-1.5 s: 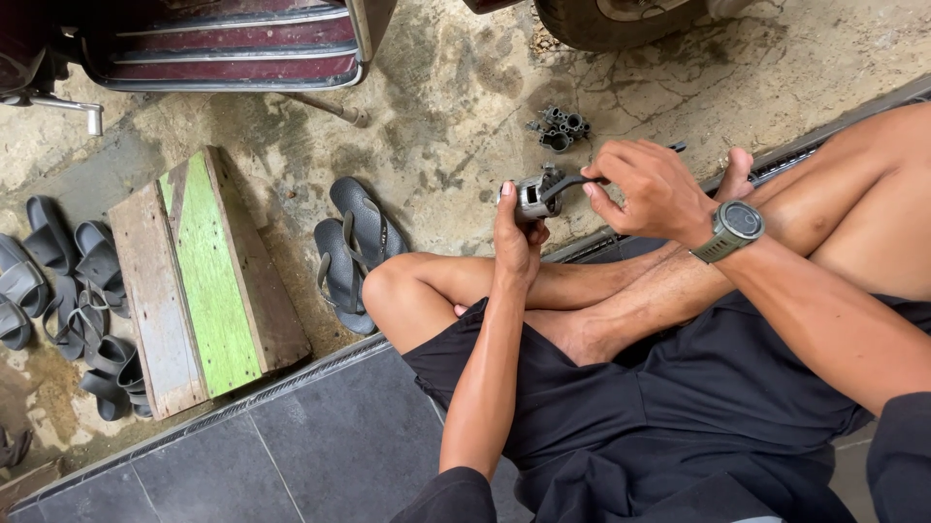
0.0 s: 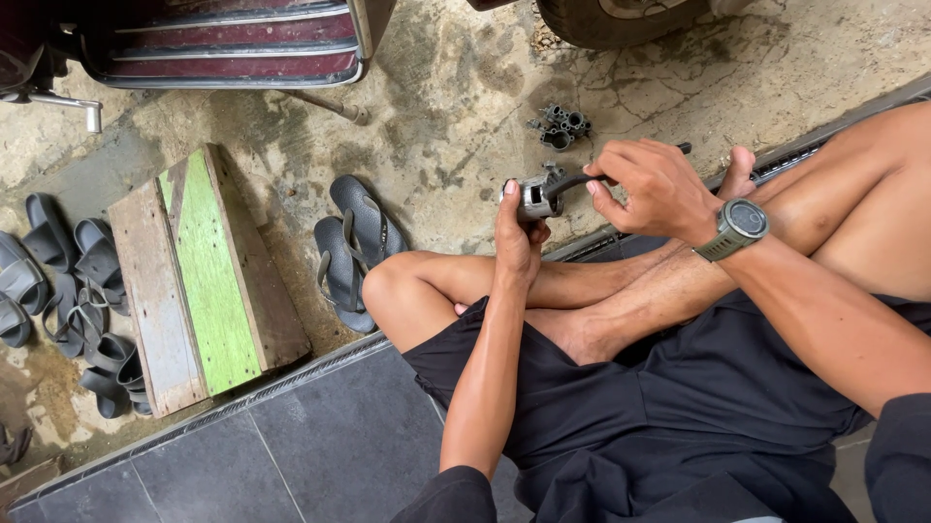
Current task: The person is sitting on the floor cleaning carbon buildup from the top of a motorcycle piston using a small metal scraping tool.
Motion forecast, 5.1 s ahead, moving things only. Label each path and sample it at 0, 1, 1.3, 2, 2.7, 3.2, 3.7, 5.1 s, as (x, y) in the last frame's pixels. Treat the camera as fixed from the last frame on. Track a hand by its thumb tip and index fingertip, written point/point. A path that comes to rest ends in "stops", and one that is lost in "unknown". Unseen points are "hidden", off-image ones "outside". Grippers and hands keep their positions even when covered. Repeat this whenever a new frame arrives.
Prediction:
thin black scraping brush: (598, 177) (597, 178) (599, 178) (586, 185) (584, 195) (596, 175) (585, 195) (583, 203)
right hand: (590, 179)/(593, 177) (591, 180)/(590, 177) (590, 179)/(592, 175) (579, 194)/(583, 191) (574, 203)/(577, 198) (585, 178)/(590, 173) (580, 202)/(583, 199) (575, 212)/(584, 204)

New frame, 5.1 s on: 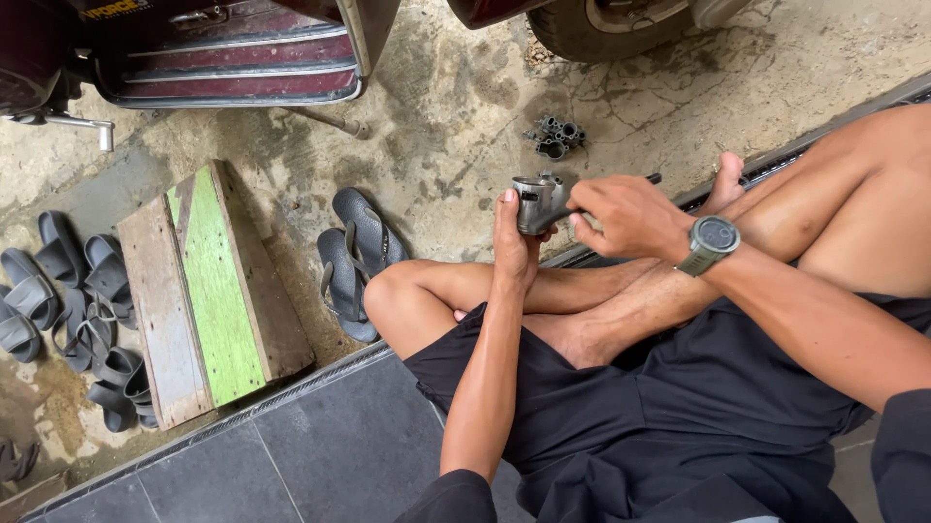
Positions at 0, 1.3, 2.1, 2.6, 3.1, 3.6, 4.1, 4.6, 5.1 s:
thin black scraping brush: (580, 208) (589, 188) (581, 209) (584, 201) (584, 195) (579, 207) (586, 191) (580, 212) (583, 195)
right hand: (573, 216)/(582, 208) (572, 196)/(580, 187) (565, 219)/(572, 211) (569, 211)/(573, 200) (572, 203)/(579, 197) (562, 217)/(573, 212) (570, 202)/(582, 191) (564, 230)/(575, 217) (571, 205)/(575, 200)

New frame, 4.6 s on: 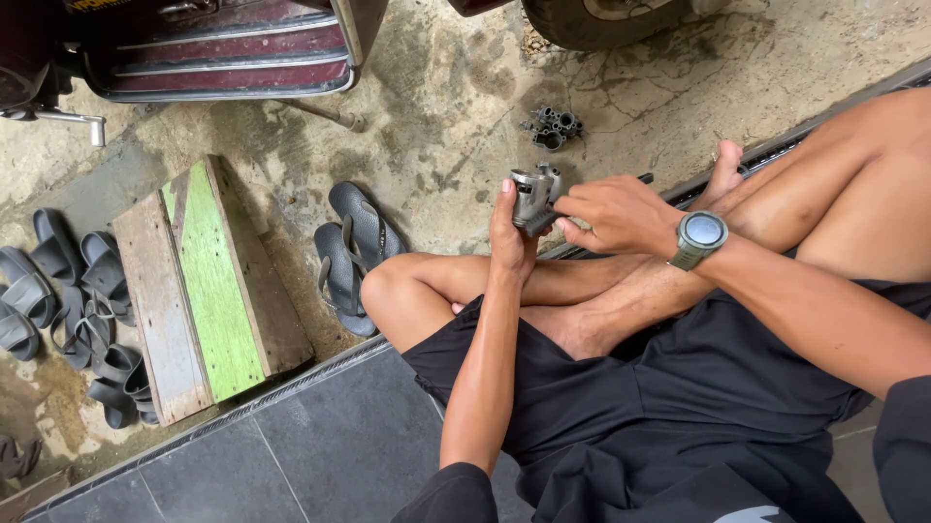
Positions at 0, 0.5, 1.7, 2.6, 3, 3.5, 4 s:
thin black scraping brush: (576, 206) (579, 189) (581, 188) (575, 204) (576, 197) (576, 202) (580, 185)
right hand: (560, 225)/(571, 211) (567, 199)/(571, 195) (566, 198)/(570, 195) (562, 219)/(569, 206) (564, 206)/(567, 198) (563, 213)/(566, 207) (566, 197)/(576, 187)

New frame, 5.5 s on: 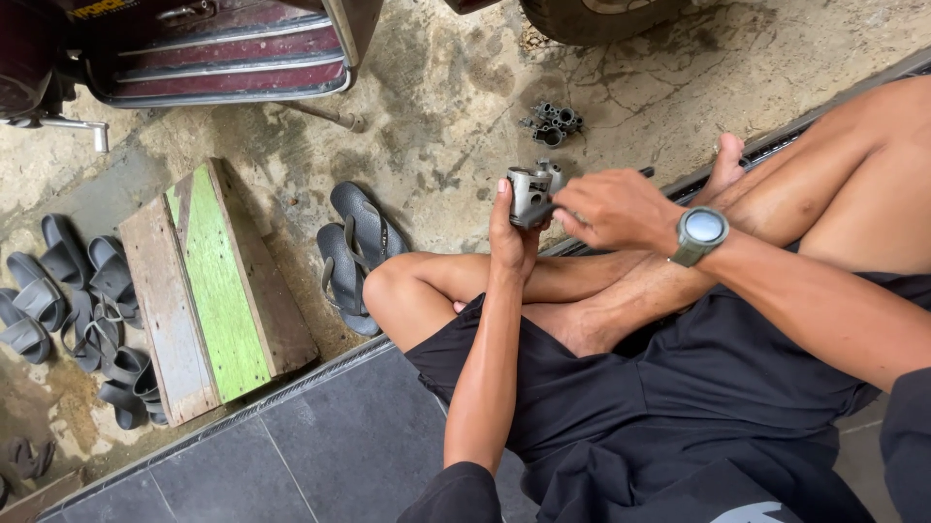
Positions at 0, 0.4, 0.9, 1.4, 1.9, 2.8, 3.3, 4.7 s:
thin black scraping brush: (573, 200) (578, 190) (576, 191) (575, 204) (584, 180) (580, 189) stops
left hand: (494, 179)/(534, 182) (499, 178)/(533, 184) (497, 176)/(530, 185) (502, 177)/(519, 191) stops
right hand: (556, 214)/(564, 205) (559, 200)/(569, 194) (561, 202)/(570, 194) (563, 216)/(571, 204) (567, 190)/(576, 181) (565, 196)/(572, 194) (563, 205)/(564, 195) (566, 202)/(572, 191)

